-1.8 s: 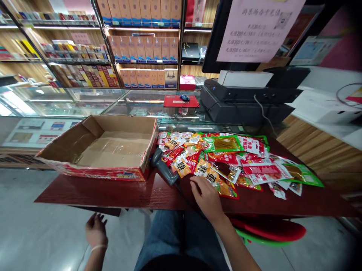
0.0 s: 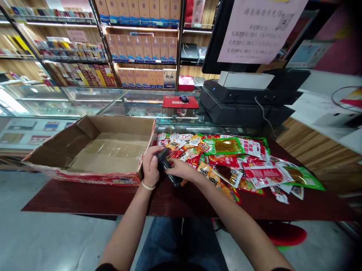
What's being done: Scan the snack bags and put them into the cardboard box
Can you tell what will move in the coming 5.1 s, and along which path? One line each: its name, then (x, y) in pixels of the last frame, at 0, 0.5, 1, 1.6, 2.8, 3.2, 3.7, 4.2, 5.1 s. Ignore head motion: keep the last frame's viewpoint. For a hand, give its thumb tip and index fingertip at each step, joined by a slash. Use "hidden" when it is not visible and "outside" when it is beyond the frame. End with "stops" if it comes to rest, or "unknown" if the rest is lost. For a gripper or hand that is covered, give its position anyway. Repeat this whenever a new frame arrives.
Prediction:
black handheld barcode scanner: (167, 164) (193, 147) (212, 139) (230, 135) (210, 140) (199, 150) (209, 144) (209, 143) (221, 137)
small orange snack packet: hidden hidden (178, 146) (177, 143) (172, 136) (172, 137) (178, 135) (123, 121) (130, 136)
left hand: (155, 157)/(162, 150) (172, 158)/(176, 152) (168, 153)/(170, 149) (179, 147)/(176, 141) (172, 140)/(171, 138) (170, 141)/(170, 138) (176, 139)/(172, 138) (120, 126)/(116, 125) (167, 130)/(167, 129)
right hand: (165, 173)/(165, 169) (199, 150)/(192, 152) (214, 137)/(206, 140) (228, 141)/(224, 142) (204, 147)/(208, 153) (195, 158)/(197, 155) (202, 151)/(207, 159) (200, 151)/(204, 158) (214, 143)/(213, 147)

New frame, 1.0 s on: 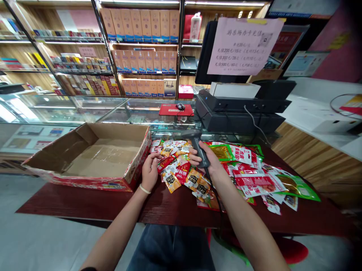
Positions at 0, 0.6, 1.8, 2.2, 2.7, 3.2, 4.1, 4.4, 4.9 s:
black handheld barcode scanner: (197, 146) (215, 142) (198, 147) (187, 156) (195, 151) (195, 150) (206, 144) (212, 142) (208, 143)
small orange snack packet: (166, 152) (168, 149) (163, 142) (164, 143) (168, 142) (116, 129) (123, 142) (125, 145) (125, 145)
left hand: (156, 159)/(159, 156) (170, 153)/(168, 147) (162, 146)/(162, 145) (161, 148)/(161, 145) (165, 146)/(162, 145) (113, 133)/(110, 132) (154, 137)/(155, 136) (176, 161)/(175, 161) (172, 179)/(173, 173)
right hand: (199, 144)/(192, 147) (213, 148)/(210, 149) (191, 154)/(195, 160) (182, 164)/(185, 162) (188, 158)/(193, 165) (187, 157)/(191, 164) (200, 150)/(200, 154) (206, 148)/(206, 151) (202, 149)/(204, 153)

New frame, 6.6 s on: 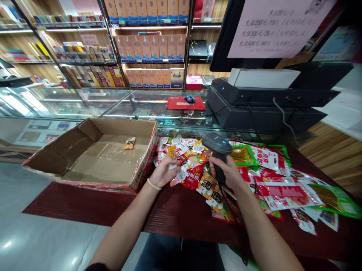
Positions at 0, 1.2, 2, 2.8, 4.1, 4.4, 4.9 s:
black handheld barcode scanner: (218, 150) (218, 152) (227, 149) (249, 147) (228, 153) (215, 162) (218, 160)
small orange snack packet: (172, 153) (177, 148) (130, 152) stops
small orange snack packet: (198, 148) (198, 148) (198, 148) (203, 146) (182, 150) (180, 149) (182, 146)
left hand: (177, 161)/(177, 155) (181, 154)/(179, 148) (129, 138)/(133, 134) (207, 156)/(205, 148) (184, 153)/(179, 142) (182, 152)/(175, 142) (184, 152)/(177, 140)
right hand: (211, 158)/(214, 162) (211, 159)/(215, 165) (219, 155)/(219, 162) (241, 152)/(237, 152) (220, 160)/(224, 167) (211, 170)/(212, 163) (213, 168)/(217, 169)

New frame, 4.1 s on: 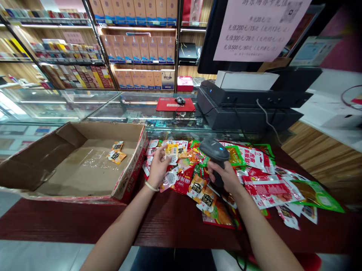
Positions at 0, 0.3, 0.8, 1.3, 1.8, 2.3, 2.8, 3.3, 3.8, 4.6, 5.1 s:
black handheld barcode scanner: (215, 155) (204, 164) (206, 162) (212, 158) (211, 159) (218, 156) (223, 154) (218, 154) (202, 163) (216, 159) (207, 160)
small orange snack packet: (171, 153) (170, 152) (171, 149) (109, 124) (118, 152) (118, 152) (118, 152) (118, 152) (118, 152) (118, 152) hidden
small orange snack packet: (183, 154) (183, 154) (183, 154) (183, 154) (183, 154) (183, 154) (187, 157) (176, 147) (175, 148) (161, 125) (118, 152)
left hand: (173, 156)/(167, 145) (171, 156)/(164, 145) (173, 155)/(165, 143) (108, 131)/(102, 115) (117, 144)/(120, 139) (183, 164)/(186, 157) (189, 160)/(187, 159) (173, 150)/(172, 152) (175, 153)/(173, 151) (152, 134)/(152, 127) (117, 146)/(122, 142)
right hand: (208, 163)/(212, 169) (200, 173)/(201, 165) (202, 171)/(205, 171) (204, 166)/(209, 174) (203, 167)/(209, 175) (212, 163)/(216, 168) (215, 161)/(219, 167) (211, 160)/(215, 164) (196, 173)/(200, 171) (208, 165)/(211, 173) (199, 169)/(204, 175)

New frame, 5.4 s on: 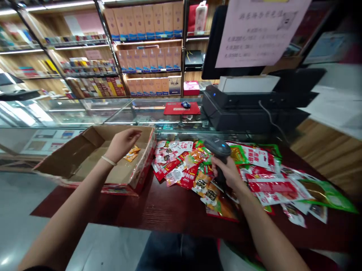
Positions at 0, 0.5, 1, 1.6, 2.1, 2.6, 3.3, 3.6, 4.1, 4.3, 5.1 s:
black handheld barcode scanner: (218, 152) (235, 146) (234, 146) (212, 156) (218, 153) (206, 158) (202, 155) (206, 153) (196, 145) (192, 147) (194, 150)
red and green snack packet: (196, 157) (196, 157) (197, 154) (181, 146) (184, 143) (124, 121) (120, 153) stops
pink and white snack packet: hidden hidden hidden hidden hidden (155, 150) (155, 150) (172, 148) stops
left hand: (140, 136)/(142, 133) (200, 153)/(202, 148) (196, 156)/(198, 150) (183, 152)/(181, 147) (187, 150)/(182, 145) (119, 133)/(118, 127) (160, 148)/(164, 143) (173, 155)/(176, 149) (170, 152)/(171, 150) (171, 151)/(170, 151) (174, 153)/(171, 150)
right hand: (211, 158)/(214, 163) (227, 151)/(227, 152) (227, 152)/(227, 154) (207, 163)/(209, 159) (212, 159)/(217, 166) (199, 166)/(203, 174) (195, 159)/(199, 162) (201, 158)/(205, 164) (188, 152)/(193, 154) (186, 153)/(190, 157) (188, 157)/(193, 163)

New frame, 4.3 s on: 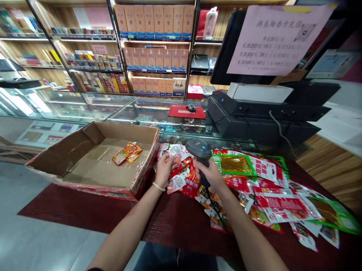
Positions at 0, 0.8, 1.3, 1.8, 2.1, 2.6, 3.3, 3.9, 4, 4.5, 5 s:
black handheld barcode scanner: (200, 153) (202, 157) (206, 155) (199, 160) (208, 157) (203, 158) (210, 155) (207, 155) (206, 155) (199, 161) (206, 157)
pink and white snack packet: (175, 154) (177, 153) (171, 150) (171, 151) (172, 146) (129, 143) (125, 145) stops
pink and white snack packet: hidden hidden hidden hidden hidden (169, 159) (175, 158) (176, 157) (174, 154) (174, 153) (177, 144)
left hand: (176, 155)/(174, 155) (179, 158)/(176, 153) (172, 154)/(170, 152) (170, 153)/(168, 150) (173, 150)/(172, 145) (131, 142)/(133, 131) (177, 168)/(183, 162) (178, 158)/(177, 154) (177, 158)/(176, 152) (175, 159)/(173, 152) (177, 153)/(176, 142)
right hand: (193, 159)/(197, 164) (195, 163)/(200, 170) (199, 161)/(204, 163) (195, 168)/(200, 170) (201, 163)/(203, 165) (196, 166)/(201, 171) (204, 161)/(207, 164) (201, 162)/(205, 163) (200, 163)/(205, 164) (194, 171)/(198, 168) (200, 164)/(205, 166)

